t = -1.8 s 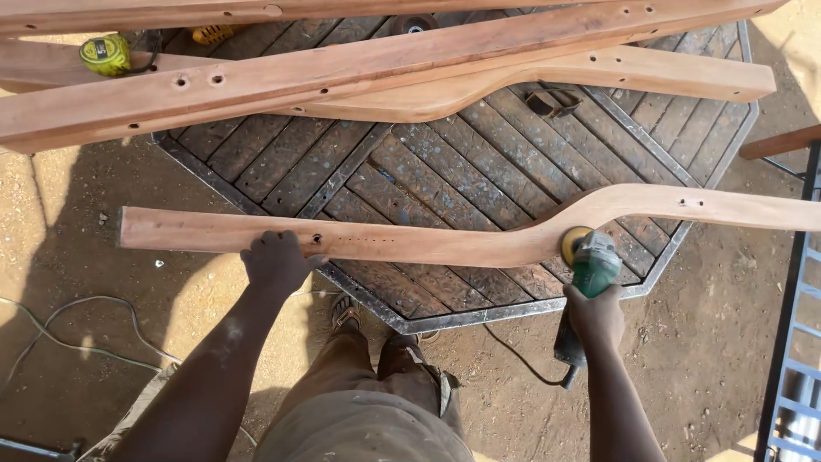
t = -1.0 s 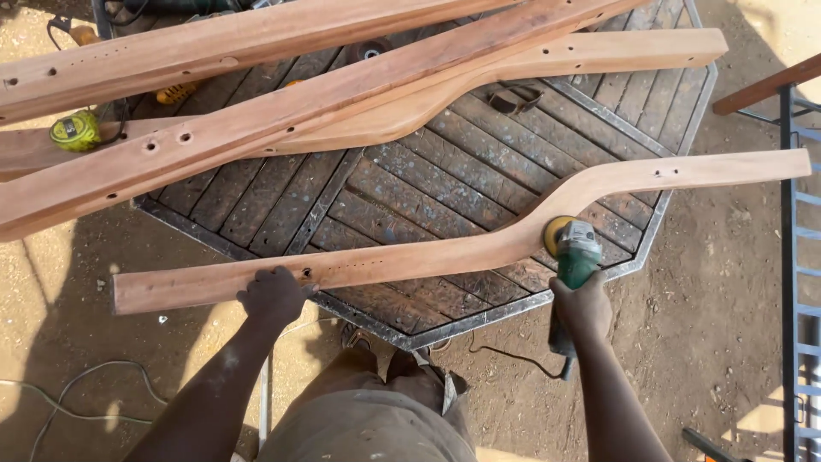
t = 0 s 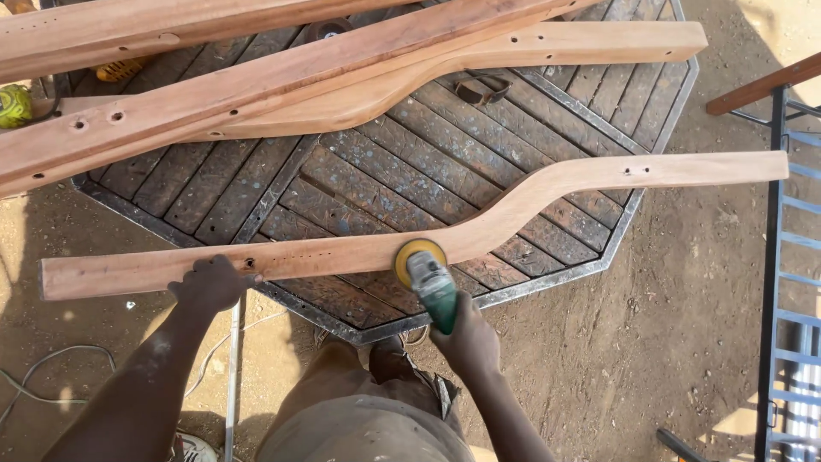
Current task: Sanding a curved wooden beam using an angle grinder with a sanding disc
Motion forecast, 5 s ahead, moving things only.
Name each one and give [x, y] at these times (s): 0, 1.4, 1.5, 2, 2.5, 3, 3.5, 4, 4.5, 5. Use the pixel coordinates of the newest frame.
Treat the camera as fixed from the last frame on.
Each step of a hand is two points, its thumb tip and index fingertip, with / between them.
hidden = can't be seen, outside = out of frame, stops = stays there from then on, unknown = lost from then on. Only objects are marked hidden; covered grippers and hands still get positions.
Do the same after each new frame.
green angle grinder with yellow sanding disc: [436, 293] [414, 289] [378, 296] [442, 271] [418, 275] [324, 293] [460, 277] [415, 278] [343, 297] [471, 295]
curved wooden beam: [443, 246] [437, 246] [429, 249] [423, 249] [435, 249] [471, 241] [464, 243] [472, 242] stops
left hand: [262, 274]/[218, 266] [259, 274]/[216, 266] [256, 275]/[215, 266] [164, 272]/[87, 247] [124, 262]/[46, 260] [184, 280]/[143, 269] [177, 280]/[142, 271] [179, 282]/[135, 278] [166, 283]/[124, 275] [168, 286]/[128, 277]
right hand: [434, 331]/[462, 300] [403, 326]/[432, 299] [377, 331]/[405, 297] [418, 296]/[450, 288] [394, 297]/[428, 290] [321, 331]/[352, 296] [429, 297]/[470, 293] [393, 305]/[430, 297] [338, 333]/[372, 298] [441, 314]/[478, 310]

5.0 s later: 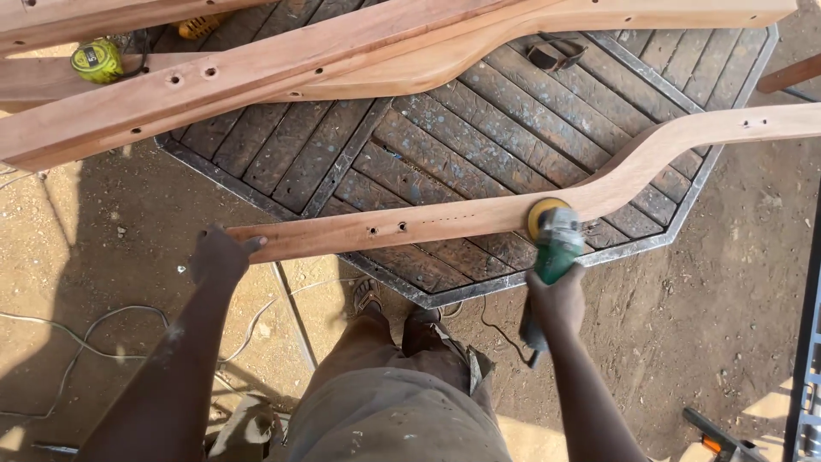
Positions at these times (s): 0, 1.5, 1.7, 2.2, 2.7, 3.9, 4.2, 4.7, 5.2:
green angle grinder with yellow sanding disc: [554, 257] [528, 263] [429, 270] [525, 256] [489, 255] [335, 259] [409, 264] [260, 257] [301, 256]
curved wooden beam: [558, 207] [553, 209] [553, 211] [546, 208] [546, 212] [520, 207] [501, 210] [484, 203] [473, 204]
left hand: [261, 241]/[221, 232] [258, 241]/[218, 230] [256, 241]/[218, 230] [255, 240]/[217, 228] [247, 241]/[220, 227] [206, 225]/[218, 228] [204, 216]/[222, 226] [167, 216]/[217, 227] [164, 215]/[226, 231]
right hand: [523, 275]/[560, 272] [496, 286]/[536, 277] [424, 303]/[456, 275] [493, 275]/[535, 270] [463, 281]/[502, 268] [333, 291]/[365, 262] [378, 285]/[422, 276] [253, 292]/[293, 261] [274, 285]/[320, 269]

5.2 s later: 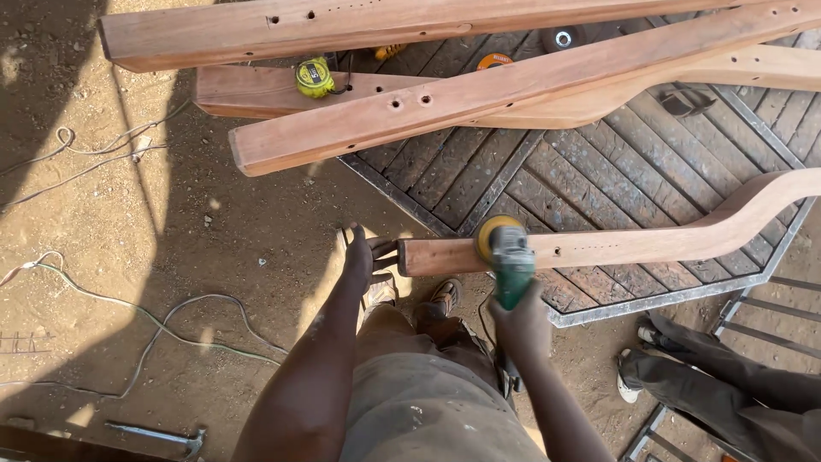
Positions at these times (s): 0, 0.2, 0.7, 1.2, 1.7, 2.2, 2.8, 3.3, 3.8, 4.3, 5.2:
green angle grinder with yellow sanding disc: [512, 276] [450, 272] [501, 279] [582, 306] [497, 297] [490, 311] [538, 309] [602, 312] [502, 300] [441, 310] [497, 301]
right hand: [491, 300]/[526, 288] [446, 304]/[479, 275] [481, 308]/[517, 293] [550, 318]/[589, 323] [486, 330]/[518, 309] [482, 343]/[513, 319] [517, 333]/[550, 321] [569, 324]/[607, 327] [486, 327]/[519, 313] [438, 348]/[469, 313] [483, 330]/[513, 318]

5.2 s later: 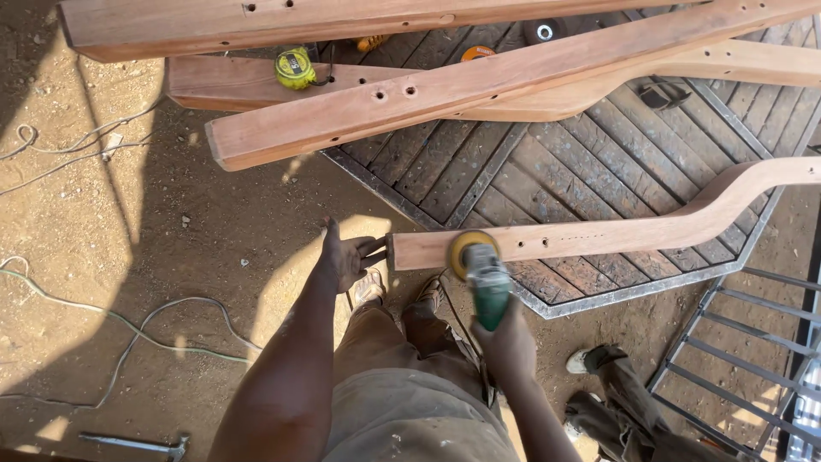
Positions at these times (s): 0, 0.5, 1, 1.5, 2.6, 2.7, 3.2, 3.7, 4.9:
green angle grinder with yellow sanding disc: [489, 290] [444, 284] [565, 258] [560, 252] [677, 338] [684, 335] [681, 326] [682, 341] [658, 386]
curved wooden beam: [657, 234] [661, 230] [660, 224] [676, 228] [685, 235] [692, 234] [694, 236] [683, 248] [703, 207]
left hand: [326, 218]/[376, 237] [329, 217]/[375, 237] [399, 241]/[383, 233] [399, 250]/[391, 242] [481, 283]/[484, 241] [488, 290]/[487, 255] [480, 250]/[476, 239] [463, 297]/[438, 254] [451, 280]/[424, 262]
right hand: [476, 320]/[505, 307] [444, 320]/[471, 290] [534, 279]/[572, 275] [551, 280]/[575, 270] [690, 328]/[662, 326] [697, 325]/[667, 322] [694, 315]/[662, 315] [697, 327]/[667, 326] [675, 375]/[637, 368]

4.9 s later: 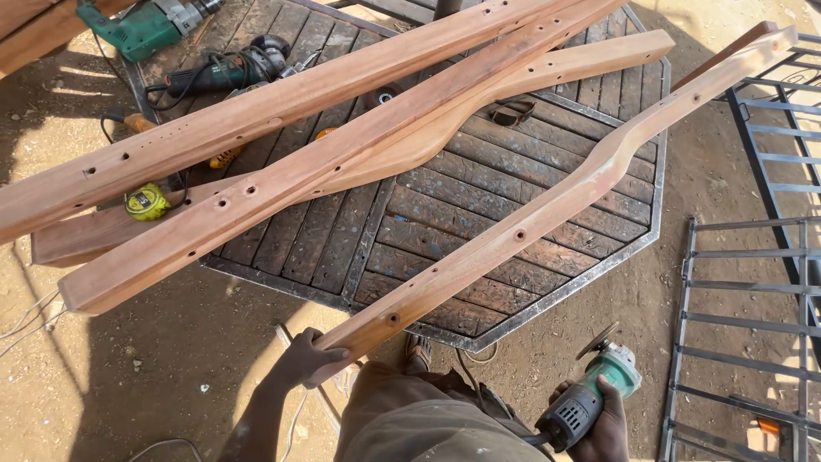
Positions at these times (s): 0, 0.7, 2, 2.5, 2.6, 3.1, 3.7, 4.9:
green angle grinder with yellow sanding disc: [590, 397] [553, 344] [394, 356] [332, 389] [329, 392] [332, 389] [335, 385] [407, 343]
curved wooden beam: [554, 208] [527, 203] [533, 200] [521, 214] [520, 212] [523, 211] [522, 211] [533, 201]
left hand: [346, 355]/[325, 344] [329, 347]/[312, 350] [299, 353]/[314, 359] [310, 355]/[319, 361] [309, 355]/[319, 361] [313, 357]/[321, 365] [309, 355]/[319, 364] [322, 400]/[327, 417]
right hand: [600, 379]/[568, 383] [556, 336]/[530, 339] [375, 385]/[400, 366] [323, 426]/[350, 387] [321, 431]/[347, 392] [323, 426]/[351, 391] [319, 422]/[351, 393] [386, 369]/[419, 353]

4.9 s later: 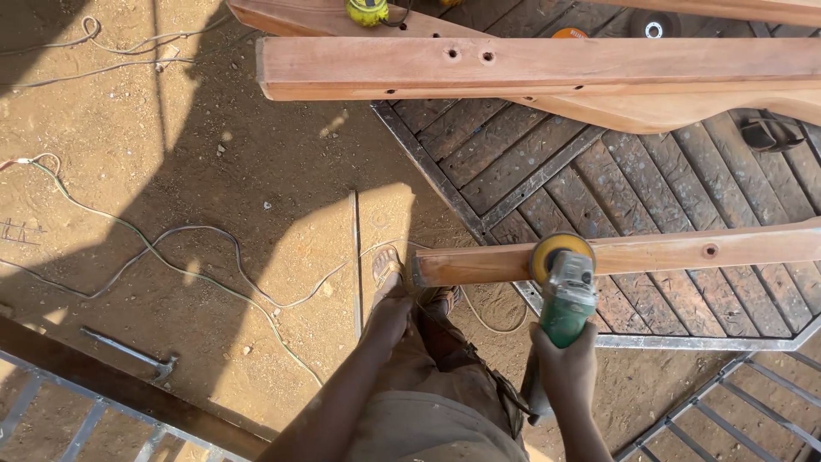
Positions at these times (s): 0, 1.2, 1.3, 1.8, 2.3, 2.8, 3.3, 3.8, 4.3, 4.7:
green angle grinder with yellow sanding disc: [563, 316] [771, 340] [765, 336] [601, 320] [788, 314] [596, 306] outside [666, 324] [750, 339] [697, 327]
left hand: [414, 299]/[414, 318] [641, 339]/[618, 338] [572, 320]/[565, 339] [558, 338]/[555, 354] [485, 312]/[477, 274] stops
right hand: [531, 328]/[564, 331] [739, 346]/[767, 348] [730, 346]/[761, 348] [596, 355]/[622, 332] [755, 328]/[784, 326] [595, 344]/[624, 320] [799, 328]/outside [665, 360]/[695, 336] [718, 360]/[755, 358] [682, 361]/[717, 341]

